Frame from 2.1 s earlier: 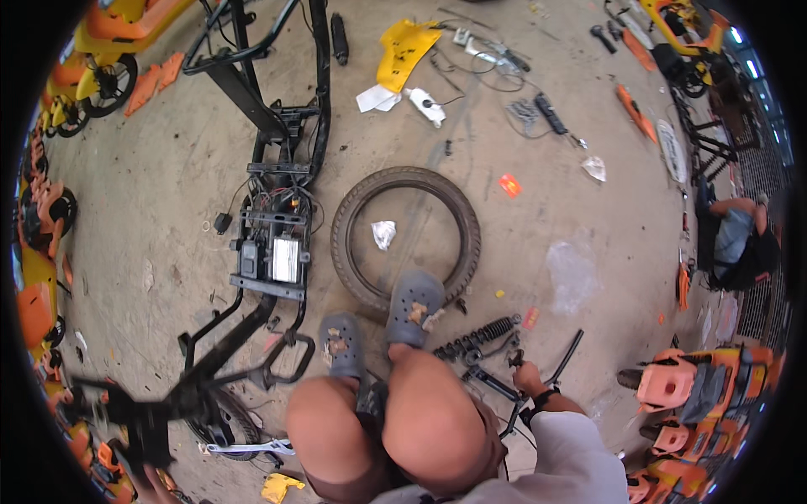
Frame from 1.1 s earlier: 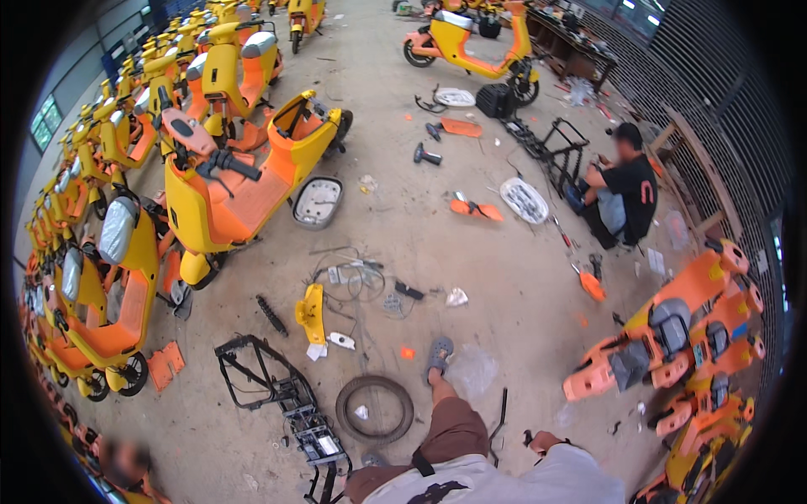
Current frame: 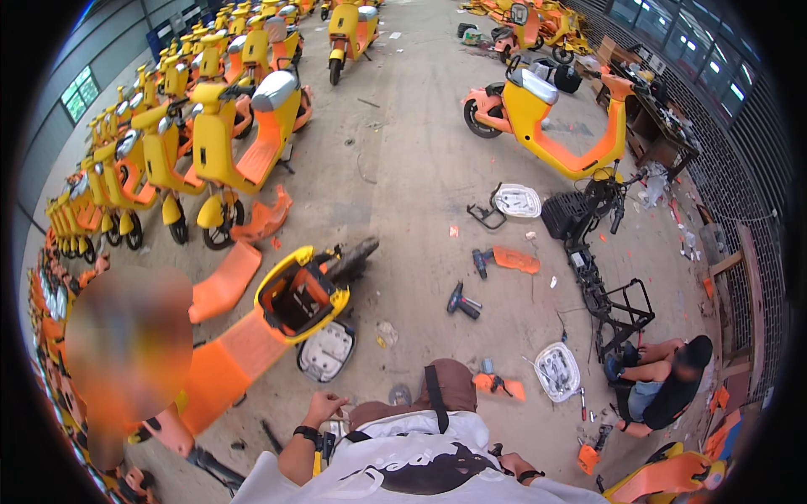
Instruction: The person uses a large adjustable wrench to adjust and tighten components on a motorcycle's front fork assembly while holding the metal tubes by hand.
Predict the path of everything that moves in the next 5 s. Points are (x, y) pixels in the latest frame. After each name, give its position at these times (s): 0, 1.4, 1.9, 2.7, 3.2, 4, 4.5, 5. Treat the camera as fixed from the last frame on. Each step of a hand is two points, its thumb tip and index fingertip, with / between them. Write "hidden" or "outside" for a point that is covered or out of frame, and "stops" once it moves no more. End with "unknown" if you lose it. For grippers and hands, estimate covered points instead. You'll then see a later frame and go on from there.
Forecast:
dark adjustable wrench: (501, 459) hidden (483, 78) (416, 106) (367, 131) (355, 160) (355, 265) (355, 360)
left hand: (343, 397)/(341, 405) (362, 100)/(361, 103) (394, 74)/(392, 76) (400, 71)/(395, 72) (420, 74)/(419, 74) (491, 177)/(490, 171) (507, 271)/(510, 264) (529, 400)/(534, 398)
right hand: (494, 458)/(494, 465) (451, 154)/(451, 159) (482, 78)/(479, 79) (416, 117)/(415, 123) (368, 127)/(364, 128) (359, 158)/(361, 156) (357, 266)/(353, 261) (366, 366)/(370, 362)

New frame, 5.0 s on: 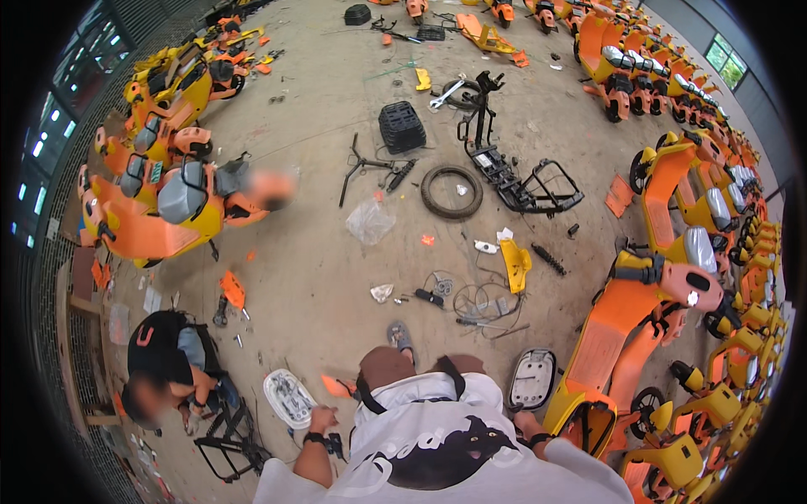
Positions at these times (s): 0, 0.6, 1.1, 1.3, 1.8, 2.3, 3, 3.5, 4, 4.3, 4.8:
dark adjustable wrench: (522, 412) (489, 307) (509, 216) (502, 203) (462, 145) (486, 192) (358, 137) (404, 125) (468, 122) (467, 131) (486, 99)
left hand: (338, 413)/(332, 413) (330, 213)/(332, 220) (420, 87)/(425, 87) (450, 77)/(455, 80) (482, 75)/(482, 77) (488, 59)/(490, 60) (494, 79)/(496, 78) stops
right hand: (513, 414)/(512, 421) (488, 306)/(484, 309) (511, 213)/(505, 214) (511, 203)/(506, 197) (467, 148)/(463, 145) (486, 190)/(486, 193) (362, 140)/(364, 146) (402, 121)/(408, 130) (472, 123)/(476, 123) (469, 130)/(472, 131) (482, 97)/(489, 101)

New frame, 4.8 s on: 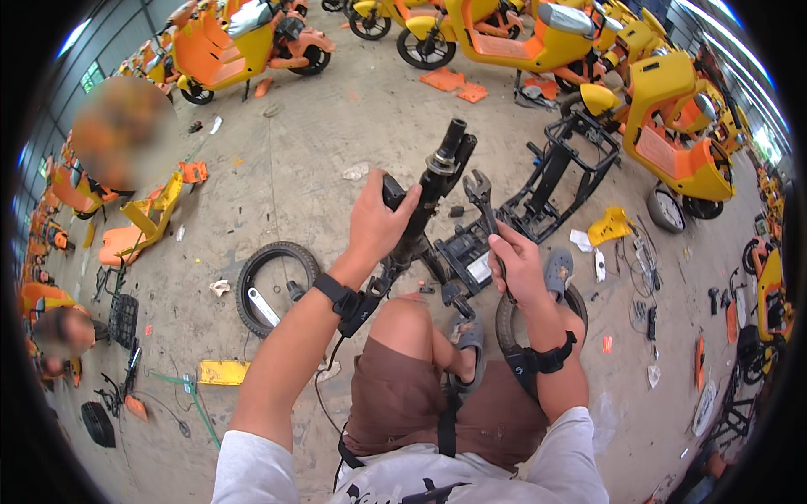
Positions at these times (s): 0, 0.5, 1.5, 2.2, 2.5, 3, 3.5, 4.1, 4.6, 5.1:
dark adjustable wrench: (492, 227) (493, 208) (485, 218) (486, 209) (489, 210) (502, 200) (503, 201) (461, 228) (541, 275) (503, 209)
left hand: (416, 189)/(389, 180) (411, 193)/(388, 184) (412, 191)/(390, 184) (413, 192)/(389, 184) (414, 192)/(387, 184) (415, 192)/(389, 182) (410, 192)/(388, 185) (412, 191)/(386, 180) (370, 211)/(345, 178) (282, 247)/(302, 251)
right hand: (495, 239)/(487, 222) (496, 210)/(485, 196) (479, 213)/(474, 196) (480, 209)/(471, 195) (484, 209)/(475, 192) (500, 201)/(484, 187) (503, 202)/(485, 193) (450, 209)/(442, 208) (539, 267)/(533, 243) (502, 205)/(509, 171)

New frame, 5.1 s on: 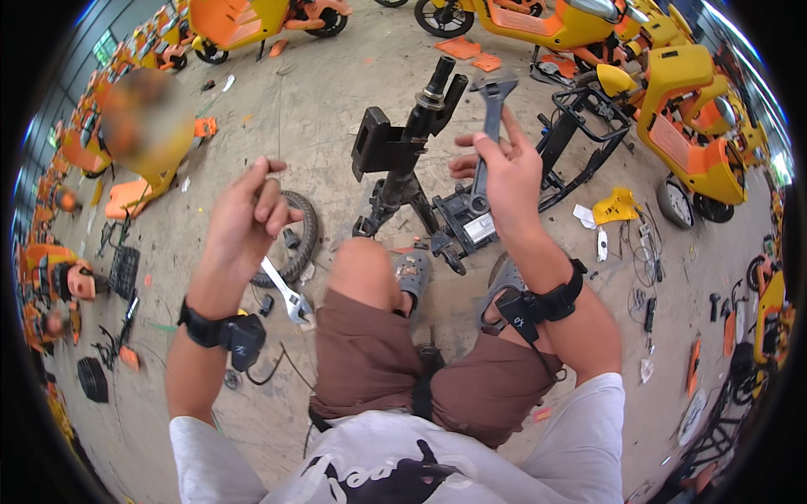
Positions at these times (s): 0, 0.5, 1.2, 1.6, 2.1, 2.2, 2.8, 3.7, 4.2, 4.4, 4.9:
dark adjustable wrench: (488, 141) (493, 144) (482, 150) (481, 140) (477, 143) (478, 143) (483, 143) (481, 143) (479, 144) (473, 151) (457, 155)
left hand: (264, 159)/(283, 166) (331, 109)/(330, 106) (368, 137)/(360, 125) (355, 131)/(351, 125) (364, 130)/(361, 123) (366, 128)/(364, 123) (357, 133)/(353, 122) (348, 138)/(348, 128) (357, 139)/(356, 127) (359, 141)/(357, 127) (362, 136)/(351, 121)
right hand: (485, 134)/(497, 106) (499, 166)/(498, 140) (481, 162)/(483, 140) (490, 151)/(481, 134) (484, 155)/(477, 136) (486, 152)/(478, 137) (485, 156)/(481, 134) (486, 153)/(476, 134) (481, 150)/(476, 135) (469, 153)/(472, 139) (451, 153)/(458, 138)

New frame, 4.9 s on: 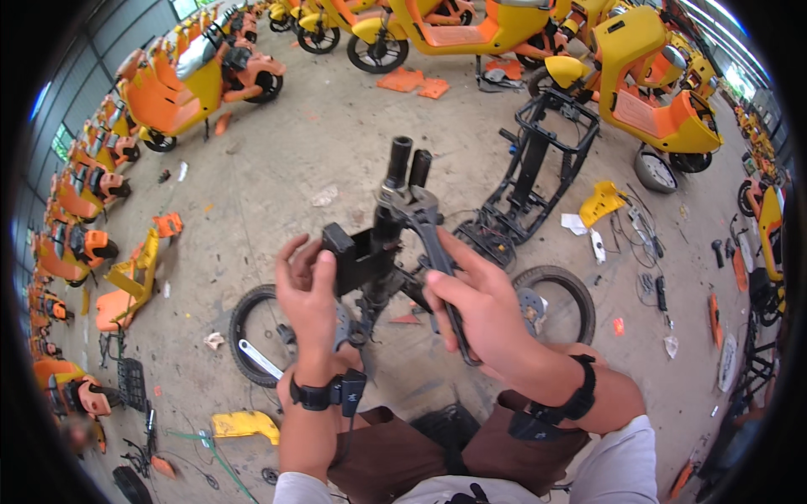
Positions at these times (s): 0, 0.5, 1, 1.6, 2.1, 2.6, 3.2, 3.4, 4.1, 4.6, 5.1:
dark adjustable wrench: (441, 267) (499, 259) (498, 261) (490, 261) (479, 252) (451, 227) (460, 206) (463, 201) (450, 196) (449, 207) (452, 212)
left hand: (325, 255)/(307, 237) (385, 203)/(357, 184) (396, 197)/(368, 183) (395, 198)/(360, 164) (286, 219)/(293, 213) (286, 220)/(302, 222) (295, 219)/(307, 230) (302, 219)/(315, 234) (301, 216)/(302, 238) (301, 215)/(302, 238) (302, 224)/(307, 242)
right hand: (435, 276)/(435, 237) (499, 266)/(496, 230) (500, 271)/(494, 235) (487, 272)/(485, 238) (478, 281)/(481, 245) (475, 253)/(464, 220) (480, 232)/(472, 199) (483, 223)/(475, 194) (478, 213)/(467, 192) (472, 226)/(463, 205) (473, 230)/(468, 206)

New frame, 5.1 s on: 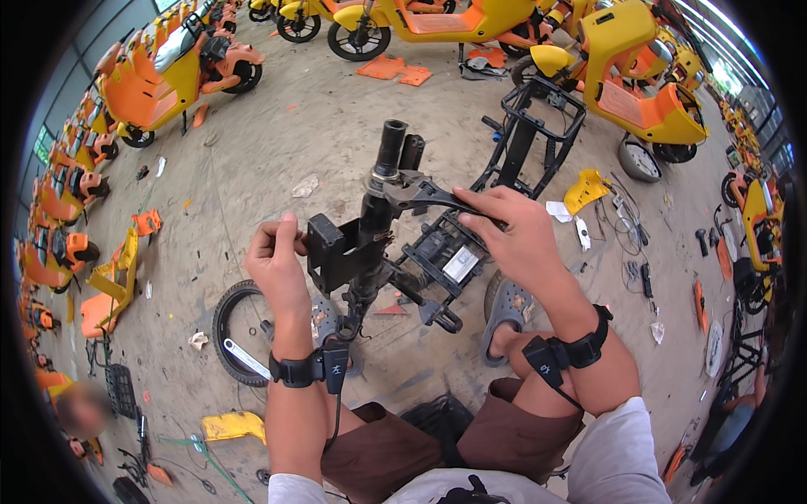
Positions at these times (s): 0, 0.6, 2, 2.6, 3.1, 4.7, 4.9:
dark adjustable wrench: (446, 200) (448, 193) (444, 227) (441, 240) (449, 232) (460, 223) (458, 221)
left hand: (288, 215)/(293, 235) (302, 215)/(310, 229) (296, 219)/(303, 228) (296, 220)/(299, 233) (300, 220)/(298, 242) stops
right hand: (469, 219)/(462, 194) (468, 216)/(464, 189) (453, 247)/(444, 224) (441, 252)/(435, 232) (453, 262)/(444, 225) (464, 214)/(441, 206) (461, 211)/(439, 204)

